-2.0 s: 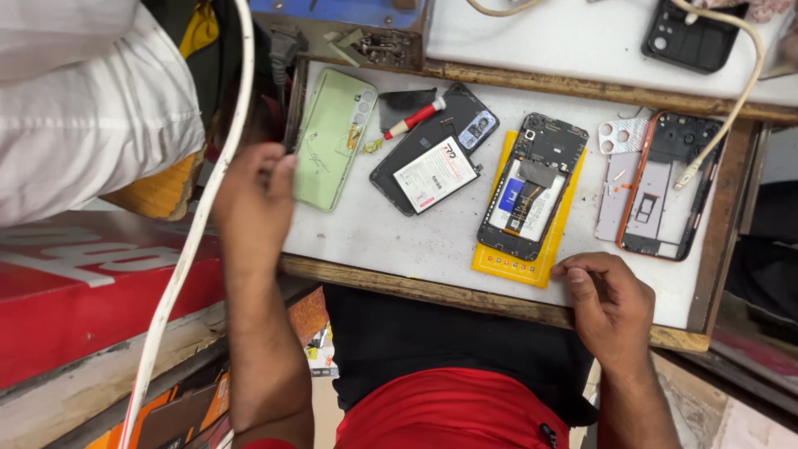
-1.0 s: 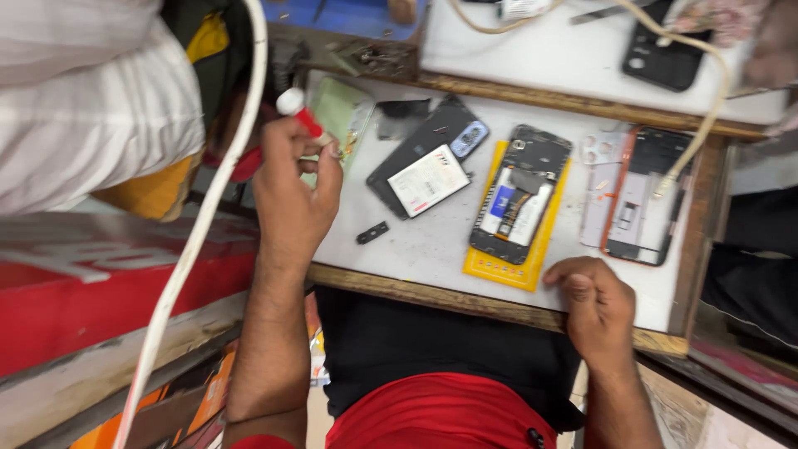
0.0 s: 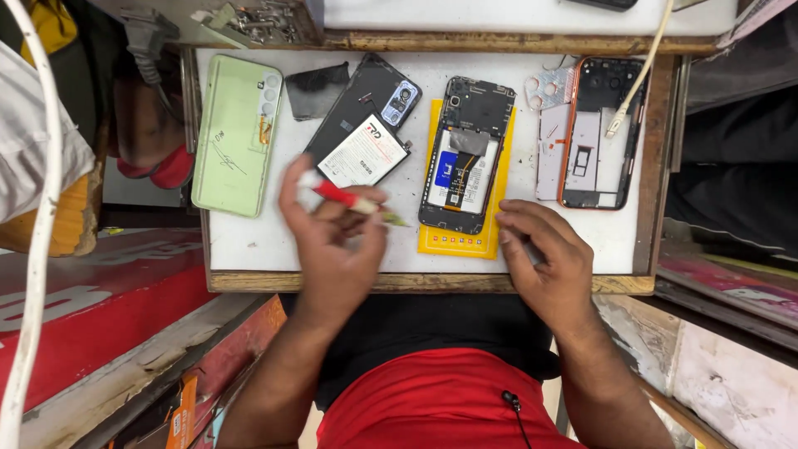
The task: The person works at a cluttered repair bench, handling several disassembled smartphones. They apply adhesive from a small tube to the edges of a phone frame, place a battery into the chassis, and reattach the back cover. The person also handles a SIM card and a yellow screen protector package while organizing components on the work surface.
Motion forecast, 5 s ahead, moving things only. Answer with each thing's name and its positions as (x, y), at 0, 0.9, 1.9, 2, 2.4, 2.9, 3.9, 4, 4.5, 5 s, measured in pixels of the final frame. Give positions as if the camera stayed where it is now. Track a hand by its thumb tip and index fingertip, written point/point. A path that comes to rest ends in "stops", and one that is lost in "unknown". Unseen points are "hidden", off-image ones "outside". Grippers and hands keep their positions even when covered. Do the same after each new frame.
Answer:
red and white screwdriver: (352, 201) (403, 178) hidden hidden hidden hidden hidden hidden hidden hidden
opened phone with blue-labelled battery: (466, 155) (466, 155) (466, 155) (466, 155) (466, 155) (481, 147) (497, 148) (494, 143) (478, 170) (482, 172)
left hand: (375, 213)/(305, 158) (431, 193)/(377, 137) (468, 236)/(507, 222) (470, 225)/(493, 215) (472, 228)/(504, 199) (464, 227)/(511, 213) (465, 237)/(503, 216) (466, 236)/(510, 220) (446, 199)/(468, 178) (428, 202)/(421, 181)
right hand: (504, 231)/(504, 215) (500, 236)/(491, 217) (516, 227)/(509, 211) (514, 229)/(508, 211) (515, 228)/(509, 209) (489, 215)/(501, 158) (491, 239)/(500, 176) (496, 223)/(496, 180) (499, 218)/(528, 167) (459, 243)/(456, 208)

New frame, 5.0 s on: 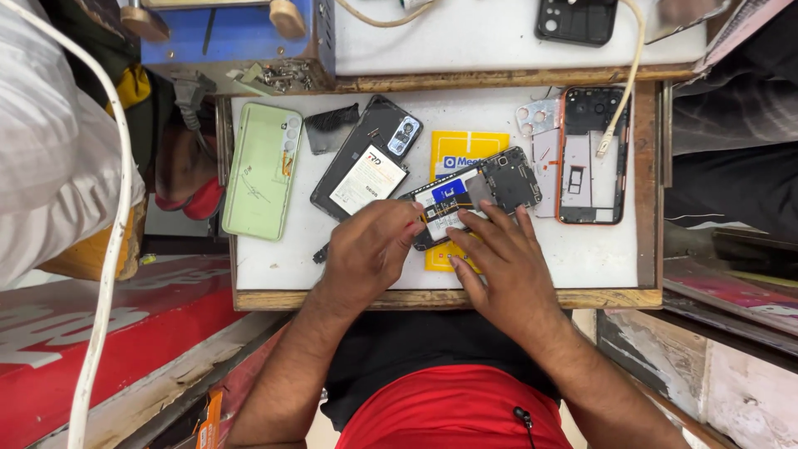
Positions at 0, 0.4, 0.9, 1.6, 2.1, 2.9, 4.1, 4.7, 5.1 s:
red and white screwdriver: hidden hidden (441, 211) (229, 194) (312, 258) (311, 150) (287, 150) stops
opened phone with blue-labelled battery: (471, 197) (468, 200) (456, 204) (247, 172) (243, 164) stops
phone chassis with silver battery bay: hidden hidden hidden hidden hidden outside (494, 194) (531, 176) (520, 185)
pink rubber band: hidden hidden hidden hidden hidden outside (451, 242) hidden hidden
left hand: (423, 225)/(414, 206) (423, 246)/(422, 223) (430, 228)/(444, 179) (267, 206)/(217, 178) (323, 263)/(307, 246) (312, 170)/(301, 137) (427, 205)/(428, 196) (500, 251)/(497, 240) (491, 250)/(488, 237)
right hand: (457, 264)/(452, 231) (458, 265)/(453, 234) (494, 251)/(490, 232) (496, 255)/(490, 243) (562, 241)/(565, 226) outside (519, 251)/(482, 182) (525, 183)/(495, 173) (517, 179)/(490, 172)

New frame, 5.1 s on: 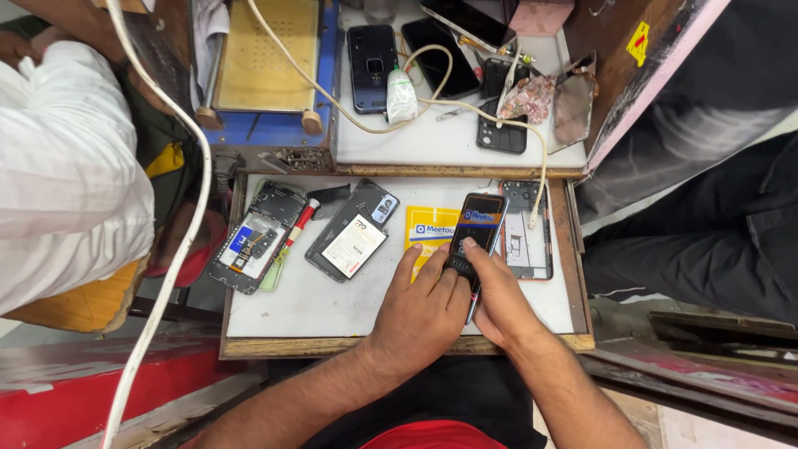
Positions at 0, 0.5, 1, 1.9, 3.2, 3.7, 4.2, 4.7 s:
phone chassis with silver battery bay: (474, 246) (479, 240) (433, 224) (448, 241) (432, 254) (425, 256) stops
pink rubber band: hidden hidden hidden (431, 294) (551, 240) (545, 181) (540, 127) (535, 79)
left hand: (457, 294)/(454, 283) (473, 318)/(458, 259) (424, 252)/(429, 238) (424, 249)/(440, 245) (428, 278)/(398, 261) (423, 279)/(404, 255) (344, 275)/(339, 262) (361, 273)/(345, 235)
right hand: (472, 243)/(451, 241) (463, 241)/(454, 232) (434, 288)/(437, 260) (439, 306)/(445, 303) (551, 250)/(581, 227) (528, 122)/(530, 109) (538, 61)/(536, 54) (523, 154)/(527, 143)

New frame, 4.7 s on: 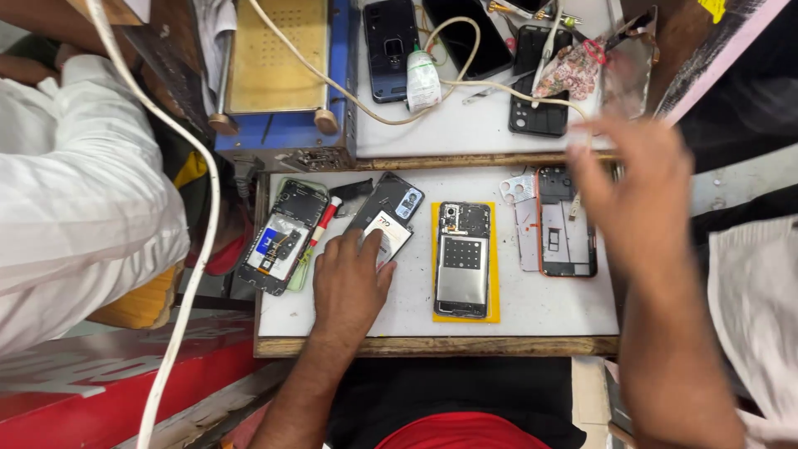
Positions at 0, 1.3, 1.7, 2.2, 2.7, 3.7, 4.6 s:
white phone battery: (383, 238) (452, 135) stops
nano SIM card: hidden hidden hidden hidden (363, 249) hidden (470, 277)
left hand: (392, 269)/(376, 231) (363, 247)/(347, 218) (370, 241)/(369, 224) (396, 224)/(388, 213) (471, 305)/(469, 292) (385, 271)/(385, 253) (460, 280)/(473, 271)
right hand: (574, 149)/(579, 137) (509, 310)/(501, 312) (508, 308)/(503, 313) (510, 306)/(509, 305) (491, 301)/(486, 280) (490, 295)/(486, 265) (489, 299)/(489, 273)

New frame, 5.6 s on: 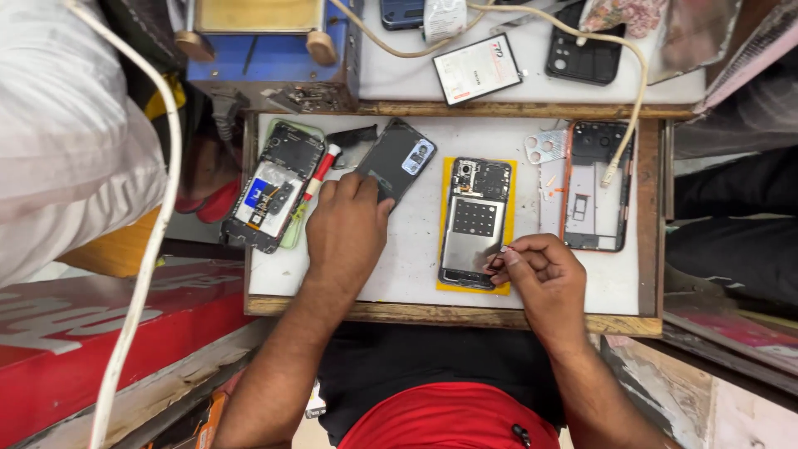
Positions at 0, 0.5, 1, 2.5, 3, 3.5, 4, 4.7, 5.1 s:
white adhesive tube with green nozzle: (444, 17) (444, 17) (444, 17) (444, 17) (444, 17) (444, 17) (444, 17) outside outside
SIM card tray: (495, 258) (505, 259) (499, 261) (507, 255) (502, 257) (349, 265) (355, 249) hidden hidden
nano SIM card: hidden hidden (452, 243) (506, 252) hidden hidden hidden hidden hidden
left hand: (387, 204)/(370, 179) (386, 224)/(387, 210) (449, 246)/(457, 230) (501, 256)/(501, 245) (499, 260)/(498, 251) (345, 265)/(345, 258) (355, 256)/(349, 248) (352, 245)/(345, 237) (356, 241)/(351, 231)
right hand: (511, 255)/(510, 247) (520, 255)/(520, 248) (515, 258)/(514, 255) (511, 259)/(510, 254) (505, 264)/(507, 259) (515, 264)/(508, 255) (542, 257)/(526, 263) (433, 15)/outside outside

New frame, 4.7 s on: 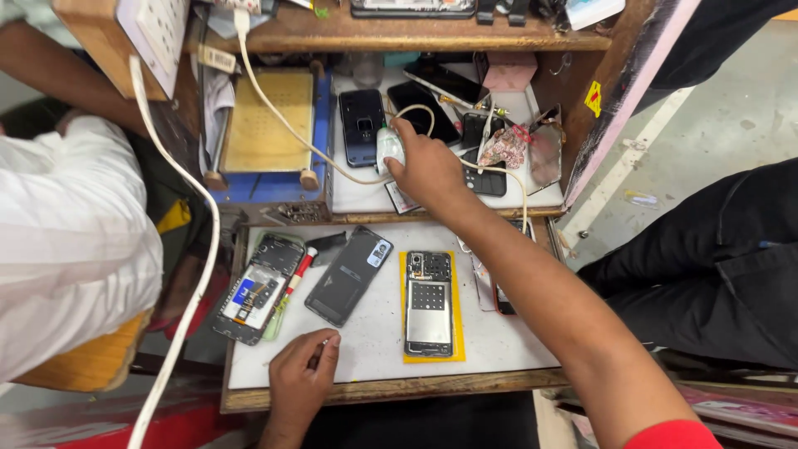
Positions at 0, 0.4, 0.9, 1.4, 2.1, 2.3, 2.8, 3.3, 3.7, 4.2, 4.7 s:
white adhesive tube with green nozzle: (389, 150) (415, 141) (418, 377) (349, 362) (375, 373) (377, 384) (392, 380) (394, 381) (394, 377) (394, 367) (393, 354)
left hand: (337, 337)/(331, 331) (341, 332)/(337, 324) (428, 388)/(416, 355) (355, 361)/(359, 353) (367, 383)/(364, 368) (378, 400)/(378, 368) (382, 393)/(390, 366) (375, 393)/(391, 368) (386, 386)/(391, 364) (389, 377)/(391, 356) (392, 361)/(390, 344)
right hand: (389, 164)/(398, 124) (423, 148)/(437, 119) (470, 374)/(471, 350) (463, 372)/(459, 364) (490, 366)/(469, 351) (462, 372)/(451, 354) (464, 373)/(443, 355) (469, 375)/(445, 355) stops

